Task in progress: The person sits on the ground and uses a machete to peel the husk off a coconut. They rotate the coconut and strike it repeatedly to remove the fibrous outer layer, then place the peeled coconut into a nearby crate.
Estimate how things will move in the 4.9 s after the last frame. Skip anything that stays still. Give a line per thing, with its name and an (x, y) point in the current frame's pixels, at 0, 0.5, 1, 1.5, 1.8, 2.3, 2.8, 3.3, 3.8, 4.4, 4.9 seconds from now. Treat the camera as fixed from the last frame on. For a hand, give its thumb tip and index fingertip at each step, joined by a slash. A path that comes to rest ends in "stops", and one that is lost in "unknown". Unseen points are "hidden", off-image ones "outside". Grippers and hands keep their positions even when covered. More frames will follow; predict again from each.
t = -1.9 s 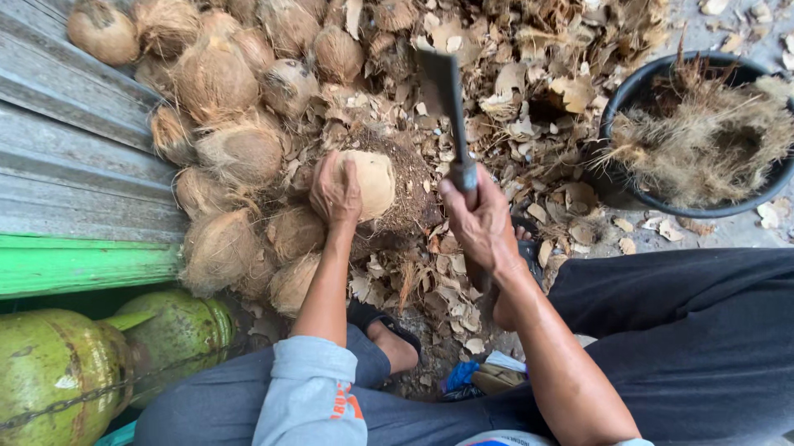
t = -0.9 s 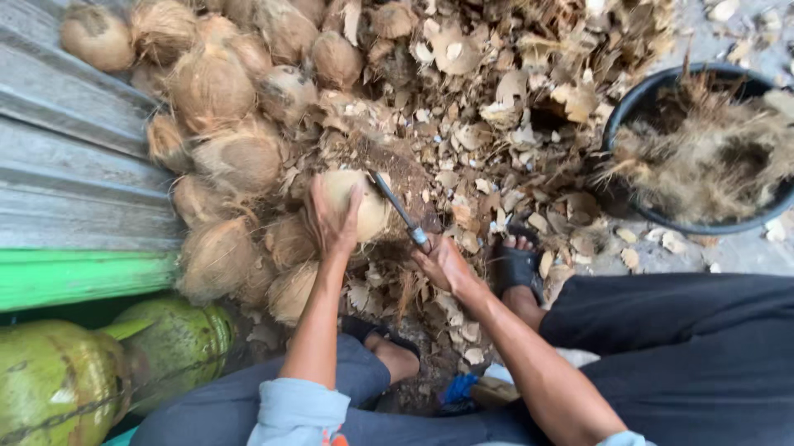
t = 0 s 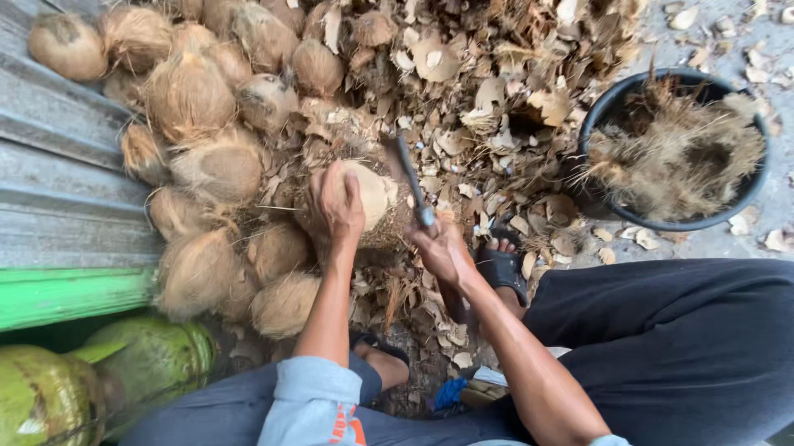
pale dehusked coconut: (354, 196) (333, 197) (331, 199) (340, 211) (349, 207) (356, 203) (358, 182) (364, 164) (360, 165) (347, 172) (369, 188)
wooden-handled hatchet: (426, 217) (406, 231) (436, 182) (434, 189) stops
strip of coconut husk: hidden hidden hidden hidden hidden (393, 223) (388, 213) (382, 215) (386, 242) (409, 187) (412, 146)
left hand: (352, 166)/(340, 155) (308, 185)/(306, 169) (318, 181)/(299, 171) (346, 201)/(320, 171) (352, 203)/(328, 176) (383, 199)/(355, 171) (373, 176)/(344, 147) (365, 130)/(344, 139) (390, 167)/(329, 137) (372, 191)/(320, 142) (393, 224)/(377, 165)
right hand: (397, 223)/(419, 232) (401, 247)/(403, 245) (420, 203)/(431, 213) (374, 206)/(375, 181) (373, 228)/(384, 216) (374, 236)/(378, 224) (365, 222)/(380, 235) (400, 257)/(400, 246) (389, 260)/(393, 254) (441, 214)/(441, 201) (401, 180)/(414, 173)

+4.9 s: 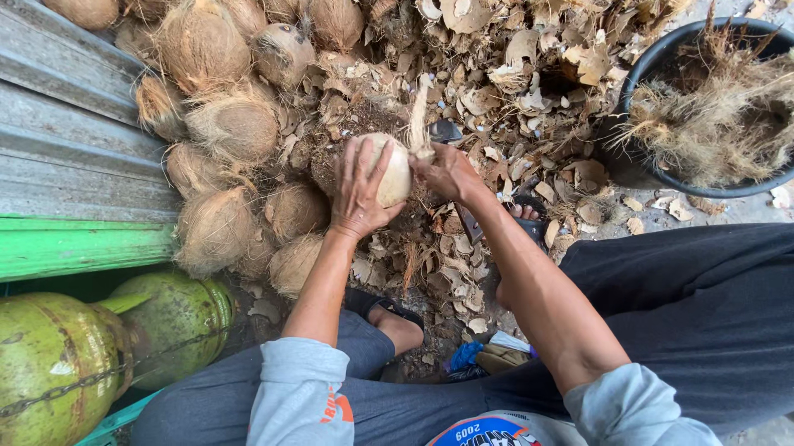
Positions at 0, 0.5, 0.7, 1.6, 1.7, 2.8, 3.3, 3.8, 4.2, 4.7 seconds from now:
pale dehusked coconut: (377, 170) (360, 151) (358, 154) (341, 170) (337, 180) (354, 179) (350, 182) (355, 182) (354, 175) (349, 183)
wooden-handled hatchet: (452, 173) (452, 173) (452, 173) (452, 173) (452, 173) (410, 206) (411, 198) (423, 197) (441, 173) (378, 164)
strip of coconut husk: (421, 124) (557, 19) (578, 20) (683, 25) stops
left hand: (401, 207)/(385, 145) (383, 182)/(336, 120) (381, 187)/(334, 120) (325, 137)/(316, 157) (326, 150)/(301, 152) (316, 155)/(334, 160) (322, 150)/(331, 161) (321, 152)/(325, 158) (325, 152)/(333, 159) (314, 159)/(323, 161)
right hand: (410, 161)/(424, 155) (562, 58)/(544, 59) (712, 17)/(707, 14) (602, 55)/(608, 75) (486, 153)/(496, 147) (407, 219)/(419, 220) (408, 216)/(421, 226) (411, 216)/(417, 222) (423, 196)/(439, 216) (364, 183)/(381, 153)

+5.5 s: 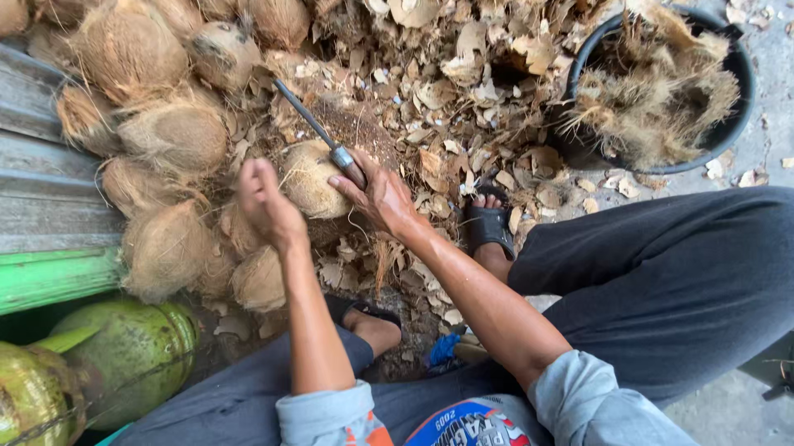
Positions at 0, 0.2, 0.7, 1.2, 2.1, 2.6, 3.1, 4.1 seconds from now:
pale dehusked coconut: (316, 178) (309, 179) (312, 172) (314, 178) (315, 175) (312, 177) (296, 182) (297, 178)
wooden-handled hatchet: (342, 159) (341, 163) (371, 189) (370, 200) (373, 191) (385, 193) (375, 200) (374, 187)
left hand: (256, 163)/(260, 168) (305, 154)/(282, 148) (278, 143)/(284, 152) (276, 145)/(283, 149) (284, 156)/(288, 159) (296, 164)/(283, 154) (268, 165)/(265, 161) (274, 145)/(272, 151)
right hand: (331, 179)/(347, 148) (333, 184)/(346, 159) (358, 199)/(372, 203) (357, 208)/(368, 212) (364, 211)/(374, 218) (375, 214)/(388, 221) (363, 219)/(387, 228) (354, 205)/(370, 219)

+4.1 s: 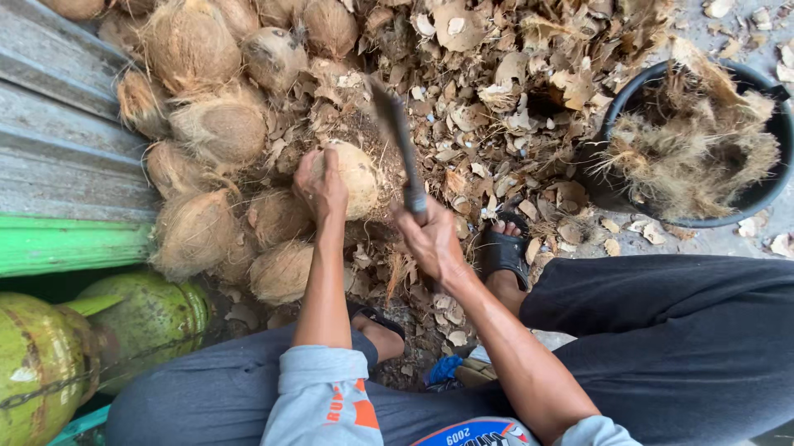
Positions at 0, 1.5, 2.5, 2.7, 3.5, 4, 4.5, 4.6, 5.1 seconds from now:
pale dehusked coconut: (344, 181) (343, 180) (338, 188) (338, 188) (346, 189) (334, 209) (338, 184) (345, 184) (357, 181)
wooden-handled hatchet: (417, 201) (425, 199) (399, 210) (407, 200) (402, 212) (402, 218) (410, 198) (422, 194) (423, 205)
left hand: (330, 148)/(324, 153) (327, 148)/(328, 153) (320, 161)/(313, 162) (321, 163)/(316, 161) (340, 174)/(320, 165) (309, 183)/(307, 183) (318, 157)/(320, 165) (323, 147)/(329, 162) (333, 146)/(333, 158)
right hand: (397, 215)/(408, 230) (398, 208)/(416, 230) (392, 224)/(396, 226) (399, 219)/(398, 219) (388, 220)/(395, 229) (397, 236)/(417, 249) (400, 219)/(413, 233) (406, 210)/(419, 228) (403, 213)/(406, 223)

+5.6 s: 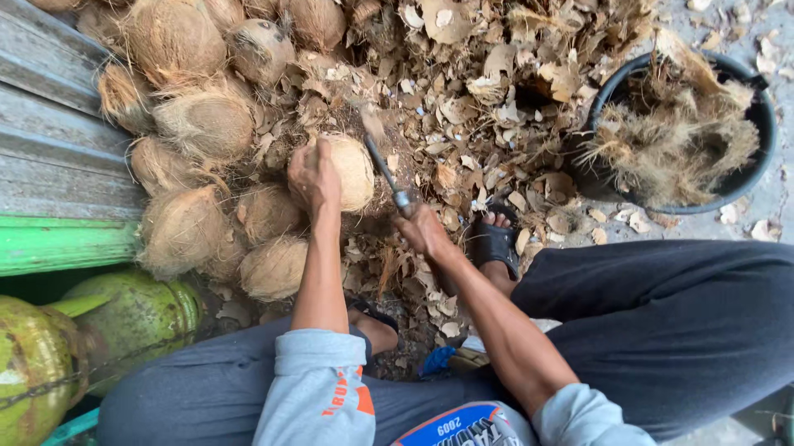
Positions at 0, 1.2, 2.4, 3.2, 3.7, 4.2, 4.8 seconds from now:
pale dehusked coconut: (339, 172) (342, 163) (342, 181) (344, 171) (343, 183) (332, 189) (330, 186)
left hand: (324, 146)/(325, 162) (322, 126)/(335, 146) (327, 133)/(334, 154) (331, 146)/(334, 143) (330, 158)/(321, 145) (333, 172)/(314, 154) (308, 152)/(309, 148)
right hand: (390, 222)/(397, 232) (384, 206)/(398, 221) (394, 208)/(399, 214) (387, 207)/(397, 220) (396, 217)/(401, 221) (378, 218)/(393, 228) (374, 212)/(395, 230)

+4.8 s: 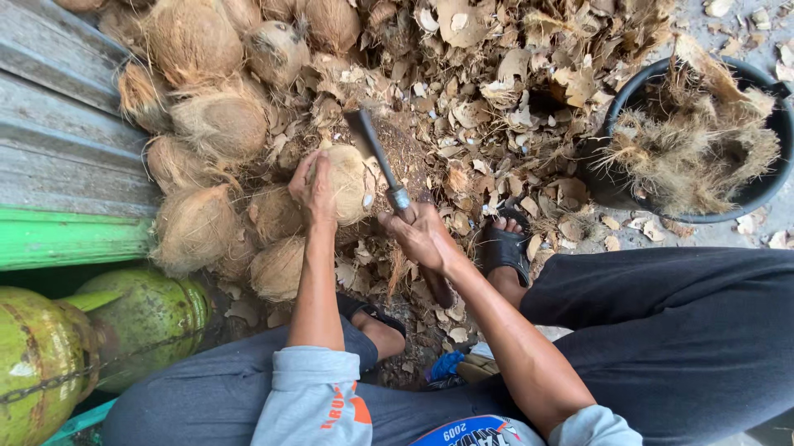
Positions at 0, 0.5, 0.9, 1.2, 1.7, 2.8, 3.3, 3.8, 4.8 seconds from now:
pale dehusked coconut: (340, 185) (343, 183) (334, 206) (337, 207) (342, 188) (344, 186) (348, 200) (341, 194) (352, 182)
wooden-handled hatchet: (399, 198) (405, 203) (399, 220) (398, 223) (417, 186) (413, 193) (412, 199) (410, 204) (400, 200)
left hand: (320, 150)/(321, 146) (324, 157)/(325, 156) (306, 173)/(309, 167) (312, 176)/(310, 169) (316, 155)/(323, 161) (328, 158)/(327, 162) (332, 167)/(329, 167) (317, 165)/(326, 173) (330, 169)/(328, 171)
right hand: (384, 212)/(404, 231) (386, 220)/(394, 230) (388, 234)/(397, 235) (384, 233)/(397, 222) (397, 204)/(410, 217) (393, 209)/(405, 225) (395, 207)/(409, 209) (390, 213)/(405, 224) (390, 217)/(398, 221)

